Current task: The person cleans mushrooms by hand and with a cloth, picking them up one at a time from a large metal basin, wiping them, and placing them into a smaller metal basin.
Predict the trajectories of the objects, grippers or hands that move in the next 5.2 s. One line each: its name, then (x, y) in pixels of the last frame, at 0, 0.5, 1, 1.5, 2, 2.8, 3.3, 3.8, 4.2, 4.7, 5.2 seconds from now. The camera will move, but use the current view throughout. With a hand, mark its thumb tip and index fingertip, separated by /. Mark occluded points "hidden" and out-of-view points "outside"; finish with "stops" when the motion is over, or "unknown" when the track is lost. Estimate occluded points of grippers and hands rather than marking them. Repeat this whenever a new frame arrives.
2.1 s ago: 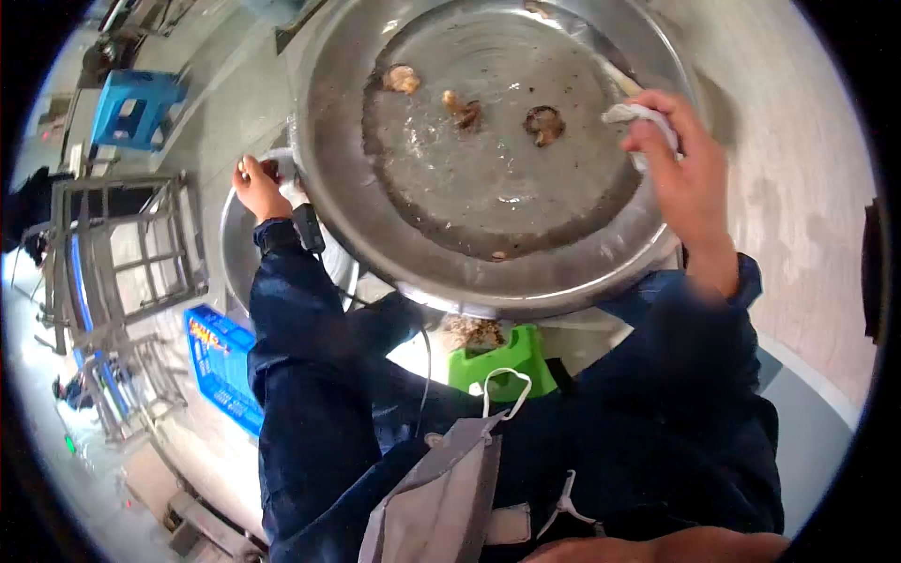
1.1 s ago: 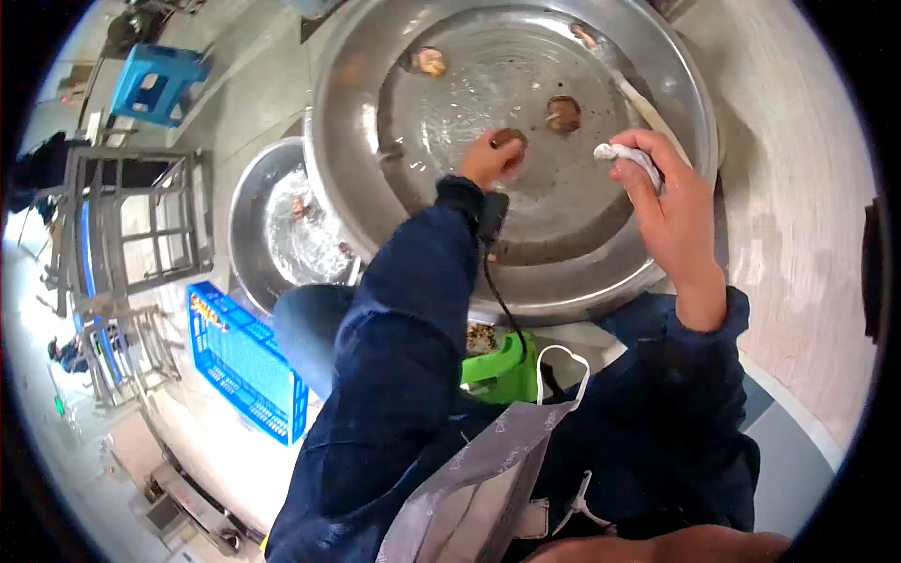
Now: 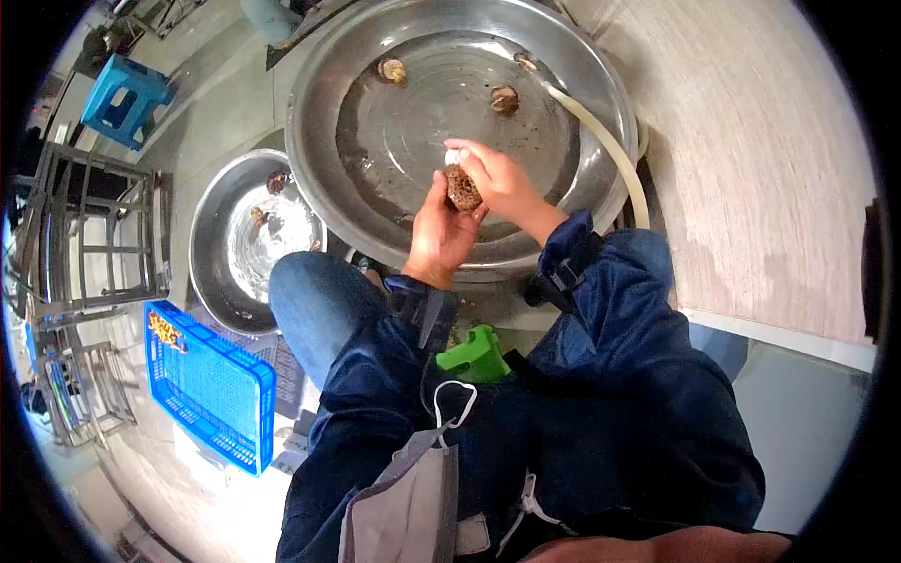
white wiping cloth: (453, 158) (477, 157) (461, 155) (446, 173) (478, 144) (487, 206) (456, 200) (476, 165) (470, 182) (467, 180) (485, 161)
large brown mushroom with thick stem: (462, 189) (461, 168) (451, 179) (459, 199) (471, 180) (412, 198) (444, 196) (475, 201) (452, 201) (446, 188) (451, 184)
left hand: (435, 173)/(463, 162) (464, 176)/(471, 155) (469, 184)/(468, 168) (472, 198)/(471, 182) (487, 191)/(489, 171) (402, 197)/(413, 196) (436, 185)/(453, 181) (448, 178)/(474, 167) (427, 180)/(454, 169) (440, 180)/(458, 167) (420, 168)/(458, 155)
right hand: (464, 160)/(450, 151) (485, 141)/(465, 142) (465, 152)/(449, 155) (457, 163)/(446, 157) (483, 137)/(469, 137) (500, 207)/(501, 198) (457, 202)/(459, 202) (473, 167)/(477, 164) (466, 182)/(462, 175) (467, 185)/(465, 182) (480, 156)/(475, 154)

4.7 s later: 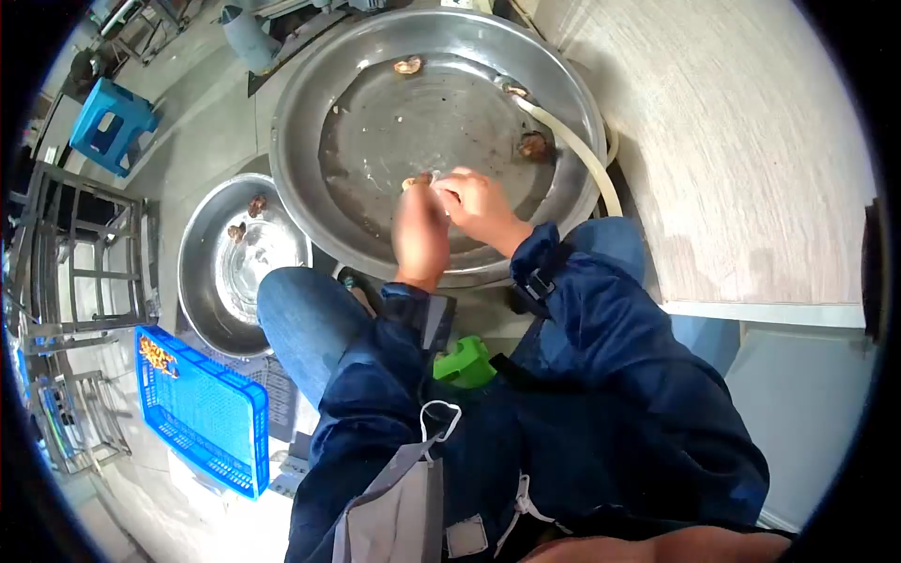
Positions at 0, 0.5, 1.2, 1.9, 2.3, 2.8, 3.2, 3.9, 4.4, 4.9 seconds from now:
white wiping cloth: (441, 187) (456, 167) (457, 146) (426, 156) (403, 191) (413, 184) (421, 171) (420, 168) (459, 169) (465, 219)
large brown mushroom with thick stem: (420, 189) (426, 185) (457, 186) (417, 181) (416, 170) (422, 193) (430, 191) (436, 193) (431, 180) (406, 211)
left hand: (416, 189)/(432, 177) (397, 179)/(432, 165) (425, 175)/(458, 165) (386, 179)/(419, 161) (397, 182)/(414, 169) (395, 177)/(414, 164) (403, 180)/(419, 168) (416, 175)/(429, 160) (405, 180)/(414, 161) (409, 203)/(392, 201)
right hand: (441, 192)/(439, 189) (451, 162)/(447, 161) (469, 130)/(467, 130) (452, 170)/(441, 159) (428, 198)/(414, 186) (432, 180)/(424, 169) (434, 174)/(432, 166) (442, 162)/(441, 155) (454, 153)/(451, 149) (463, 206)/(464, 204)

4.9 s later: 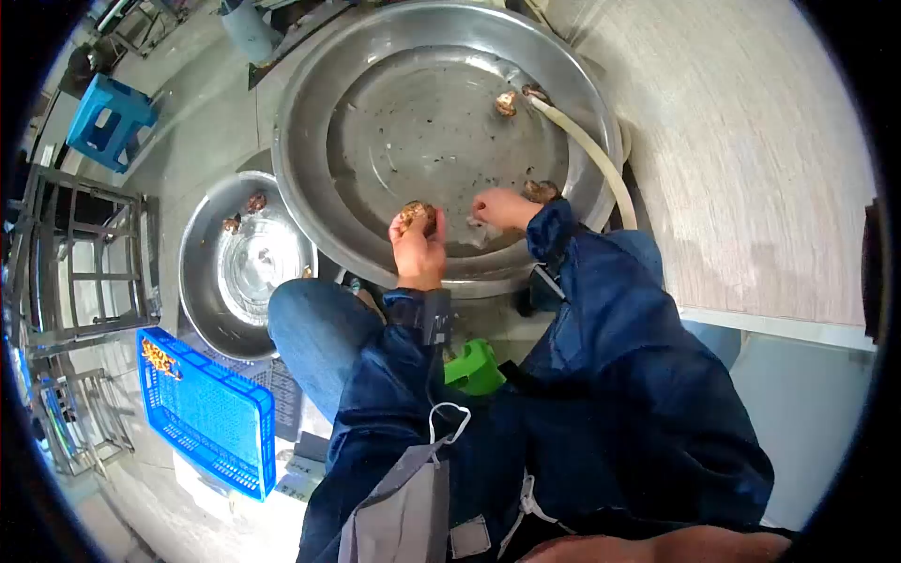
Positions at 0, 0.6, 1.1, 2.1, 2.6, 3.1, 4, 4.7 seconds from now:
white wiping cloth: (477, 225) (409, 198) (457, 159) (493, 188) (465, 162) (484, 165) (437, 175) (464, 229)
large brown mushroom with thick stem: (418, 218) (430, 203) (441, 191) (447, 198) (457, 201) (466, 193) (461, 210) (404, 204)
left hand: (421, 210)/(403, 207) (424, 200)/(428, 194) (427, 183)/(436, 177) (417, 184)/(446, 183) (438, 182)/(461, 175) (445, 183)/(464, 170) (445, 183)/(461, 177) (387, 192)/(405, 183)
right hand: (475, 212)/(477, 209) (423, 191)/(421, 183) (461, 162)/(461, 163) (490, 170)/(488, 164) (471, 165)/(464, 150) (478, 146)/(464, 151) (454, 169)/(435, 165) (461, 220)/(450, 207)

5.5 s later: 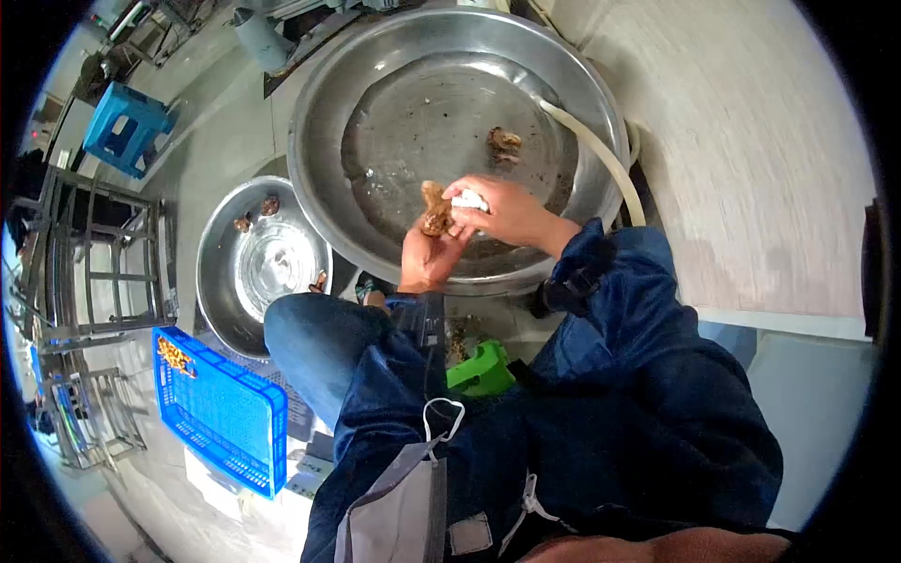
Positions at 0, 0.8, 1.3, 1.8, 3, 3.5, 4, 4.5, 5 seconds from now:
white wiping cloth: (469, 201) (467, 189) (461, 191) (486, 163) (491, 170) (458, 177) (476, 165) (475, 165) (461, 200)
large brown mushroom with thick stem: (435, 210) (468, 221) (467, 224) (466, 208) (457, 205) (459, 209) (455, 207) (452, 202) (447, 190)
left hand: (429, 207)/(445, 193) (447, 196)/(471, 202) (453, 199)/(474, 200) (433, 193)/(467, 188) (427, 190)/(464, 182) (431, 191)/(463, 188) (433, 194)/(460, 189) (431, 193)/(455, 182) (437, 200)/(452, 190)
right hand: (459, 206)/(453, 191) (462, 191)/(461, 183) (465, 189)/(462, 180) (475, 164)/(471, 163) (478, 148)/(471, 148) (466, 171)/(457, 174) (477, 151)/(469, 153) (477, 158)/(468, 153) (457, 202)/(452, 192)

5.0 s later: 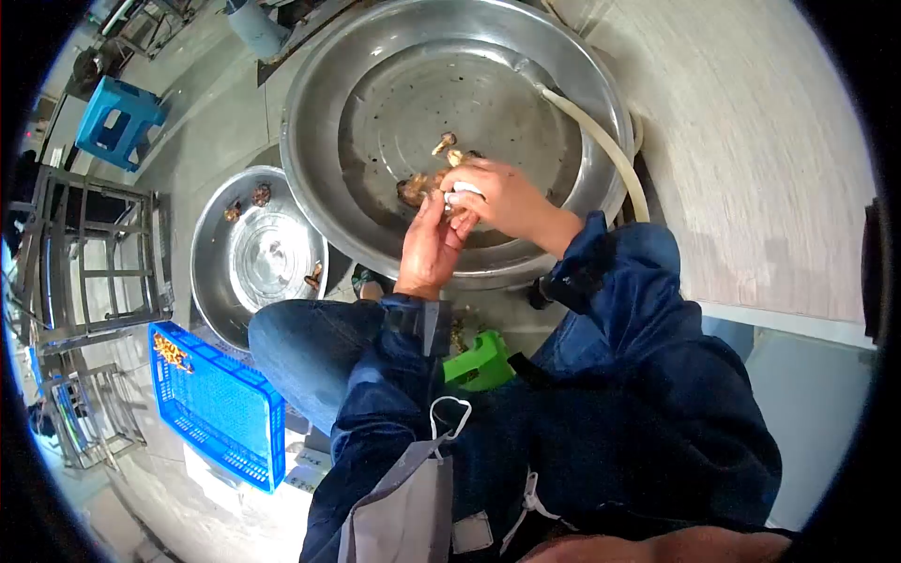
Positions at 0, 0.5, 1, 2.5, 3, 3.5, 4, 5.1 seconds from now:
white wiping cloth: (462, 193) (475, 170) (466, 175) (479, 180) (557, 116) (574, 106) (525, 139) (493, 184)
large brown mushroom with thick stem: (446, 182) (454, 185) (449, 176) (452, 185) (396, 171) (368, 125) (241, 205) hidden
left hand: (436, 193)/(451, 181) (437, 188)/(455, 172) (438, 191)/(459, 173) (434, 186)/(455, 170) (411, 185)/(407, 171) (372, 134)/(367, 120) (252, 197)/(244, 192) (454, 170)/(467, 149)
right hand: (457, 195)/(452, 185) (469, 173)/(478, 166) (469, 170)/(459, 164) (472, 168)/(470, 164) (555, 116)/(554, 110) (572, 108)/(569, 103) (535, 140)/(530, 137) (489, 183)/(474, 170)

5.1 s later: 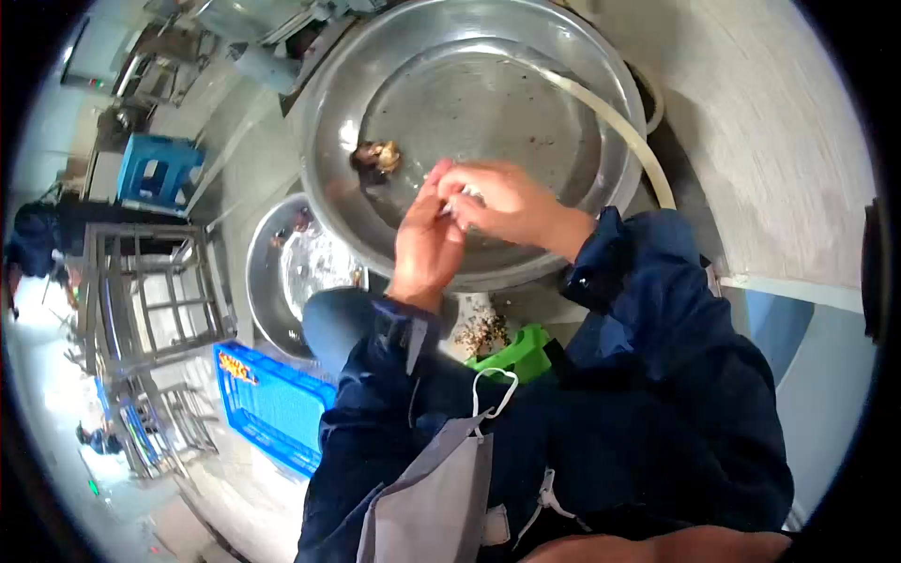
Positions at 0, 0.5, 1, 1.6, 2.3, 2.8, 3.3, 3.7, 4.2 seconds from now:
white wiping cloth: (466, 196) (484, 198) (450, 199) (460, 179) (467, 186) (469, 184) (463, 180) (465, 200) (470, 184)
small slender brown mushroom: hidden (447, 188) (433, 193) (433, 186) (450, 197) (448, 206) stops
left hand: (432, 188)/(447, 163) (451, 195)/(418, 173) (445, 200)/(421, 177) (434, 190)/(435, 178) (435, 192)/(452, 180) stops
right hand: (460, 197)/(446, 186) (460, 191)/(456, 181) (452, 187)/(442, 178) (447, 184)/(448, 176) (447, 196)/(455, 187) (446, 198)/(452, 192) (452, 189)/(455, 184) (449, 198)/(453, 193) (456, 183)/(456, 180)

